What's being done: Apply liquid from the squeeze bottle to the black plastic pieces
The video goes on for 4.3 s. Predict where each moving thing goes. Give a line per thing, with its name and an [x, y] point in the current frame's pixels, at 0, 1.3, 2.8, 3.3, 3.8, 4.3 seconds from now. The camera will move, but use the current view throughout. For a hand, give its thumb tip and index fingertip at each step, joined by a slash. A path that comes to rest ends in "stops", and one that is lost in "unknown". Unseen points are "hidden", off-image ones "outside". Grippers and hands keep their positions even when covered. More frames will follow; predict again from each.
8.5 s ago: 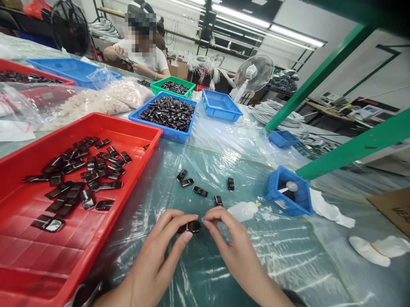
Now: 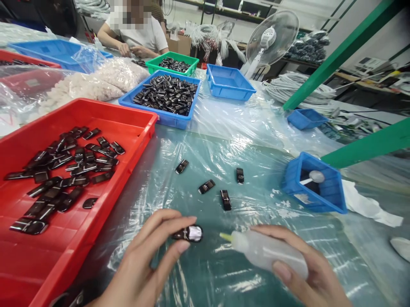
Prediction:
translucent squeeze bottle with yellow nozzle: hidden [258, 212] [258, 212] [259, 210] [268, 225] [263, 258]
glossy black plastic piece: [182, 166] [182, 166] [179, 166] [195, 210] [183, 239] [196, 235]
left hand: [183, 239]/[195, 223] [184, 239]/[197, 227] [185, 178]/[187, 167] [192, 209]/[197, 207] [198, 225]/[187, 245] [194, 233]/[210, 228]

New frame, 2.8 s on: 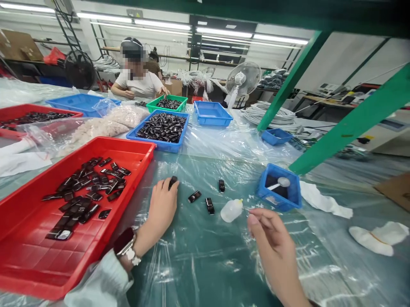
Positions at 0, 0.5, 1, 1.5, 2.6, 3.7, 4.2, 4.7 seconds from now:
translucent squeeze bottle with yellow nozzle: [232, 211] [232, 209] [235, 217] [230, 239] [232, 251] [235, 256] [229, 250] [229, 248]
glossy black plastic piece: [172, 182] [184, 212] [174, 231] [181, 226] [187, 240] [188, 245] [189, 251] [190, 251]
left hand: [179, 191]/[180, 182] [182, 212]/[187, 212] [186, 222]/[178, 239] [182, 226]/[193, 222] [190, 245]/[199, 232] [191, 248]/[198, 234] [184, 260]/[196, 234] [189, 257]/[197, 226]
right hand: [250, 216]/[250, 215] [232, 212]/[238, 197] [235, 216]/[231, 204] [223, 243]/[221, 224] [222, 258]/[223, 238] [225, 263]/[226, 242] [222, 266]/[219, 235] [222, 263]/[218, 233]

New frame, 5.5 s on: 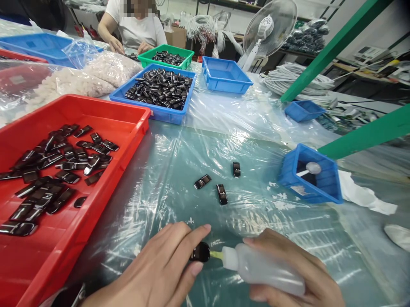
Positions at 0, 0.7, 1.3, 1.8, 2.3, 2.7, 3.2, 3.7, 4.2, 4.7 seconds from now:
translucent squeeze bottle with yellow nozzle: [261, 268] [260, 208] [260, 208] [260, 208] [260, 208] [260, 208] [260, 208] [254, 208] [247, 249] [255, 260]
glossy black plastic piece: [199, 252] [180, 205] [189, 214] [197, 229] [156, 200] [66, 198] stops
glossy black plastic piece: [202, 181] [202, 181] [202, 181] [202, 181] [202, 181] [202, 181] [193, 199] [179, 229] [184, 223] [192, 243]
left hand: [186, 265]/[206, 228] [174, 213]/[186, 204] [182, 226]/[196, 211] [188, 241]/[208, 229] [130, 225]/[126, 192] [180, 204]/[202, 189] [201, 195]/[202, 196] [198, 219]/[184, 237] [181, 226]/[197, 214] [192, 248]/[207, 235]
right hand: [247, 284]/[244, 247] [249, 236]/[246, 232] [206, 218]/[204, 221] [204, 241]/[208, 246] [218, 258]/[208, 258] [271, 242]/[264, 248] [294, 228]/[290, 226] [247, 211]/[246, 197] [236, 253]/[236, 230] [247, 272]/[239, 237]

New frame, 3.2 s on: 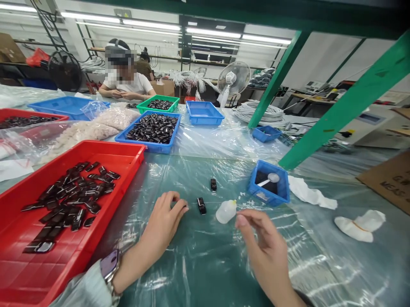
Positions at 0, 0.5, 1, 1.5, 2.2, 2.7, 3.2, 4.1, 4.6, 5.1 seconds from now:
translucent squeeze bottle with yellow nozzle: [226, 211] [222, 212] [214, 241] [214, 242] [214, 243] [213, 242] [213, 243] [213, 245] [221, 224] [220, 208]
glossy black plastic piece: [177, 211] [165, 231] [167, 223] [173, 237] [171, 239] [172, 239] [173, 242] [172, 244] [161, 227] [162, 225]
left hand: [184, 207]/[185, 208] [179, 223]/[170, 241] [166, 227]/[177, 218] [173, 243]/[184, 232] [174, 246]/[184, 233] [175, 245]/[181, 230] [176, 251]/[187, 229] [174, 250]/[186, 237] [164, 230]/[172, 220] [164, 230]/[171, 221]
right hand: [238, 217]/[236, 217] [216, 214]/[217, 205] [206, 245]/[206, 228] [209, 252]/[204, 228] [211, 252]/[204, 228] [208, 256]/[203, 230] [208, 259]/[201, 229] [211, 255]/[204, 230] [218, 228]/[216, 213] [215, 226]/[215, 221]

